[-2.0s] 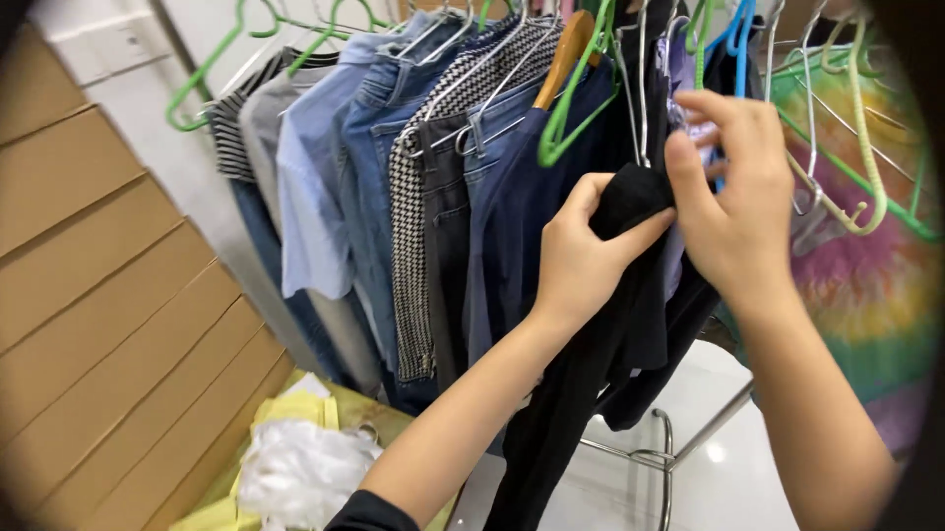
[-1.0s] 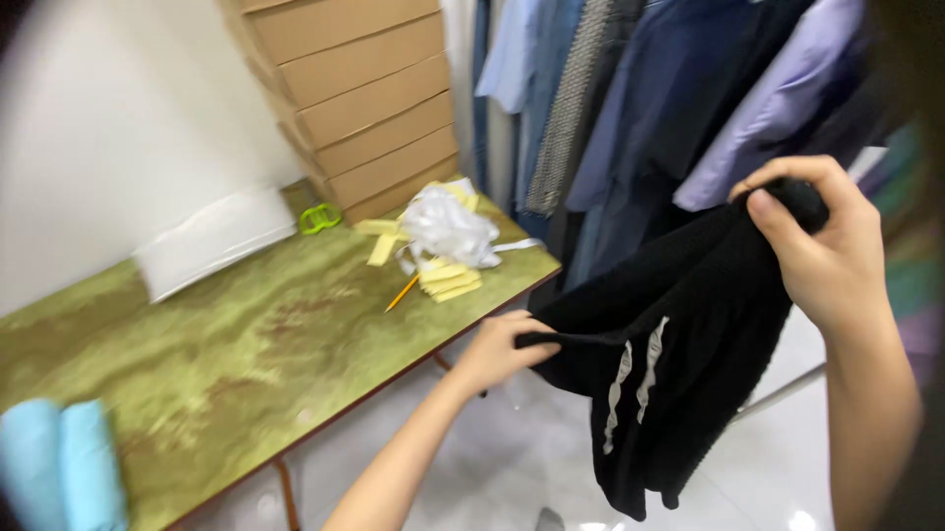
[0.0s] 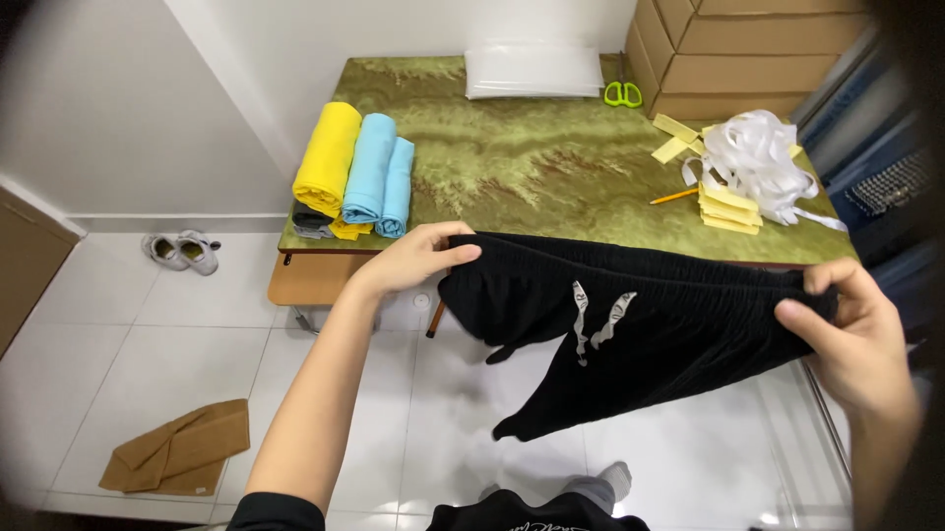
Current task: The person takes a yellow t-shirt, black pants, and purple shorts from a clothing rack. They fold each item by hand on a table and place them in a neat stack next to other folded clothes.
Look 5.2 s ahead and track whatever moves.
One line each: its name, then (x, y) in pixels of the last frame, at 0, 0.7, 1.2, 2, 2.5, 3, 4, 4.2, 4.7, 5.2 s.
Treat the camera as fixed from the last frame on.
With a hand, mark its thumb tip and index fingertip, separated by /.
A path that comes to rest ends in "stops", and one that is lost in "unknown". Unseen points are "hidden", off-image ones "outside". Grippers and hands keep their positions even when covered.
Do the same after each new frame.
black pants: (628, 327) (548, 325) (582, 286) (606, 260) (623, 264) (602, 250) (570, 112) (567, 96) (545, 125) (537, 146)
left hand: (480, 249)/(477, 260) (567, 264)/(539, 243) (587, 258)/(605, 272) (515, 337)/(512, 347) (492, 344)/(497, 316) (472, 319)/(473, 322) (466, 189)/(463, 197) (476, 157)/(475, 166) (475, 144)/(474, 152) (478, 151)/(477, 156)
right hand: (784, 309)/(817, 296) (578, 259)/(584, 240) (618, 251)/(637, 211) (684, 148)/(703, 128) (725, 154)/(739, 133) (706, 161)/(719, 140) outside outside (574, 19)/(577, 16) (533, 78)/(539, 74)

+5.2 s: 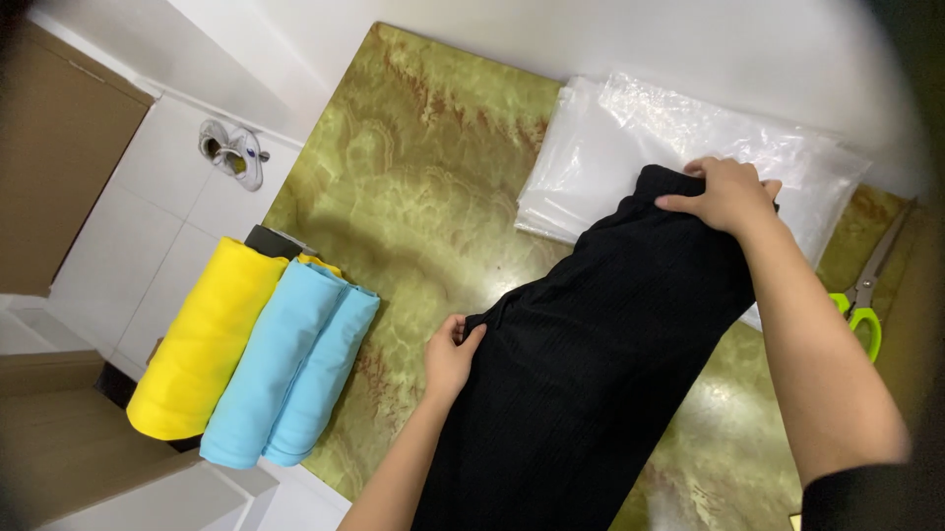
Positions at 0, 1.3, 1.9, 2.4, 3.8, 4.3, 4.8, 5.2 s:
black pants: (583, 361) (595, 381) (576, 412) (582, 418) (540, 427) (520, 468) (504, 492) (509, 479)
left hand: (482, 326)/(476, 335) (542, 367)/(541, 357) (539, 386)/(543, 358) (585, 288)/(559, 274) (526, 339)/(516, 317) (513, 316)/(505, 334) (528, 385)/(501, 351) (494, 388)/(495, 352)
right hand: (656, 202)/(685, 174) (671, 243)/(686, 205) (644, 307)/(638, 279) (618, 347)/(603, 325) (623, 375)/(650, 339) (624, 433)/(616, 404) (590, 443)/(604, 441) (584, 444)/(621, 401)

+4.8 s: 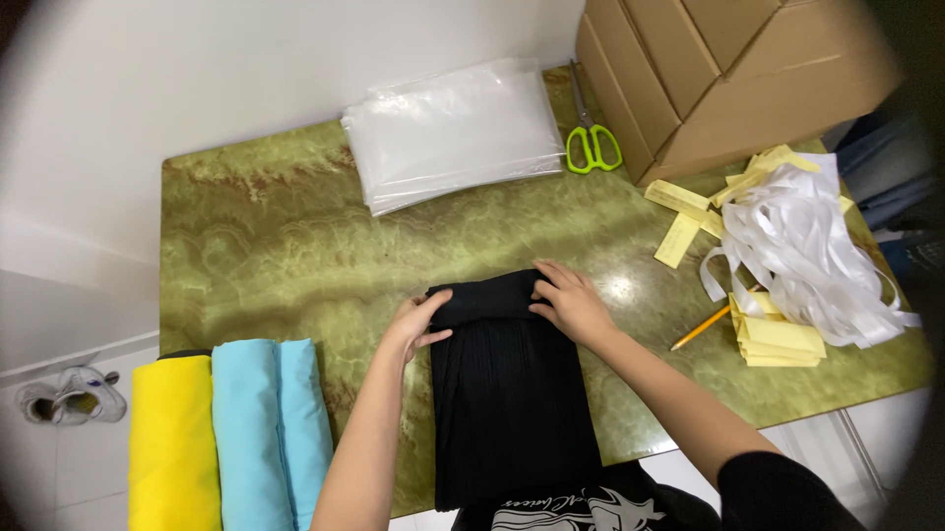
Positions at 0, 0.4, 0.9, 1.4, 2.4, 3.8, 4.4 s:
left hand: (459, 286)/(432, 299) (451, 335)/(433, 315) (441, 330)/(427, 318) (431, 312)/(430, 344) (473, 319)/(457, 297) (440, 307)/(416, 280) (436, 348)/(416, 310)
right hand: (531, 307)/(538, 299) (533, 320)/(532, 276) (557, 308)/(528, 287) (530, 320)/(535, 317) (541, 319)/(537, 279) (572, 301)/(561, 271) (506, 334)/(512, 297)

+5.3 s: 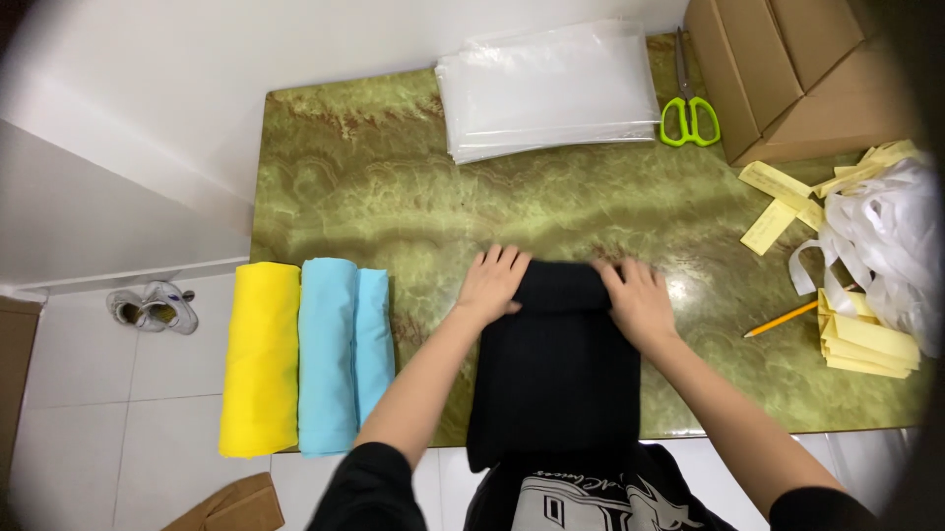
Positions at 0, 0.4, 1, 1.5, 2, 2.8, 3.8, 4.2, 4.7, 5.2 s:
black pants: (558, 354) (557, 356) (554, 338) (555, 350) (557, 332) (568, 341) (712, 279) (735, 285) (750, 281) (781, 271)
orange pencil: (783, 317) (783, 317) (783, 317) (783, 317) (783, 317) (783, 317) (783, 317) (807, 303) (834, 299) (855, 297)
left hand: (514, 311)/(525, 259) (512, 296)/(525, 274) (513, 309)/(509, 294) (510, 330)/(523, 284) (525, 332)/(515, 309) (535, 352)/(550, 334) (691, 332)/(723, 304) (784, 318)/(756, 265) (792, 317)/(780, 254) (787, 301)/(769, 256)
right hand: (613, 300)/(599, 262) (593, 316)/(593, 281) (583, 295)/(582, 253) (582, 314)/(582, 292) (578, 322)/(564, 273) (581, 363)/(578, 289) (706, 309)/(772, 289) (773, 298)/(774, 303) (799, 320)/(798, 324) (830, 304)/(837, 285)

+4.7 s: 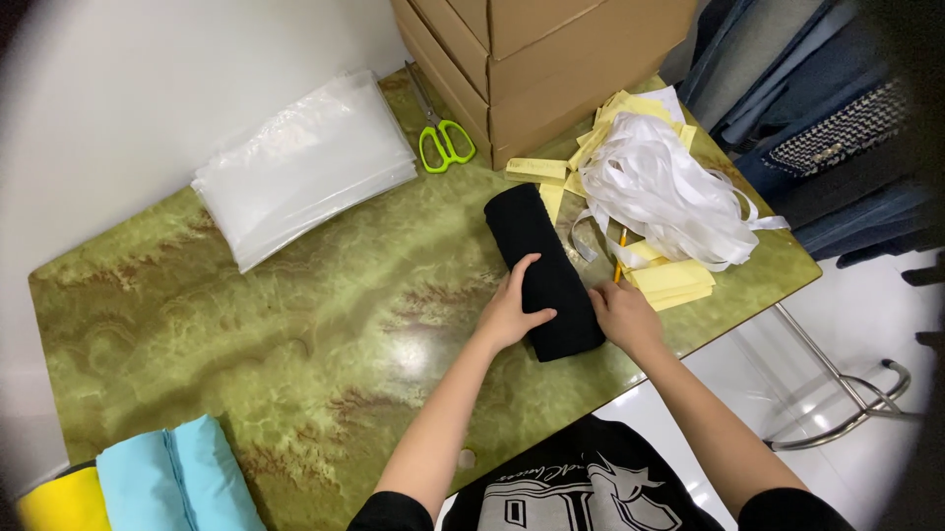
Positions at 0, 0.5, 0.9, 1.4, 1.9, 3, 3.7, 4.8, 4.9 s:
black pants: (543, 273) (553, 260) (559, 256) (587, 236) stops
left hand: (561, 308)/(537, 250) (542, 301)/(525, 259) (488, 340)/(484, 315) (691, 319)/(696, 290) outside outside outside outside outside
right hand: (588, 295)/(596, 294) (589, 280)/(590, 259) (543, 327)/(540, 291) (746, 303)/(779, 261) outside outside unknown

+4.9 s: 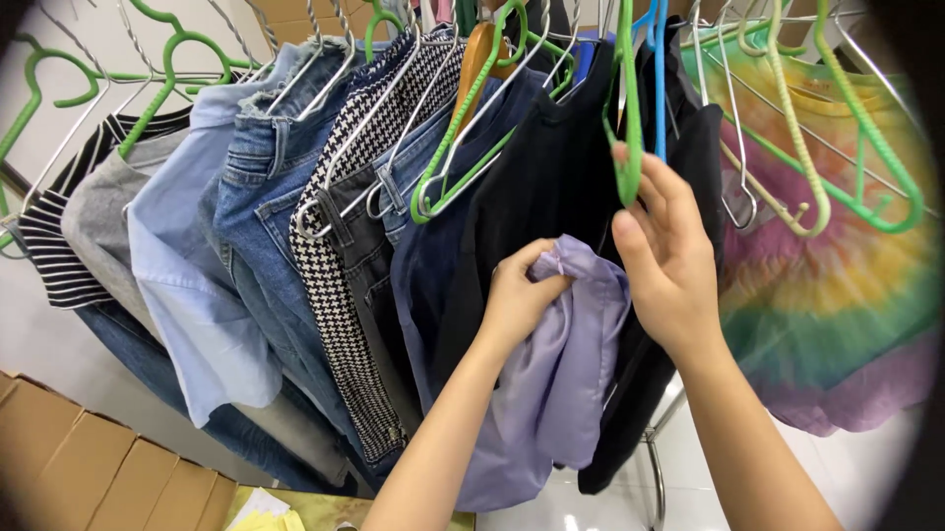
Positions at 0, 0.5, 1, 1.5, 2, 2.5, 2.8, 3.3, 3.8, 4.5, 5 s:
purple shorts: (558, 361) (604, 409) outside outside outside outside outside outside outside outside outside
green plastic hanger: (626, 106) (580, 144) hidden hidden hidden hidden hidden hidden hidden hidden hidden
left hand: (572, 276)/(575, 258) (630, 402)/(617, 343) outside outside unknown
right hand: (621, 217)/(635, 158) (604, 385)/(612, 315) outside outside outside outside outside outside outside outside unknown

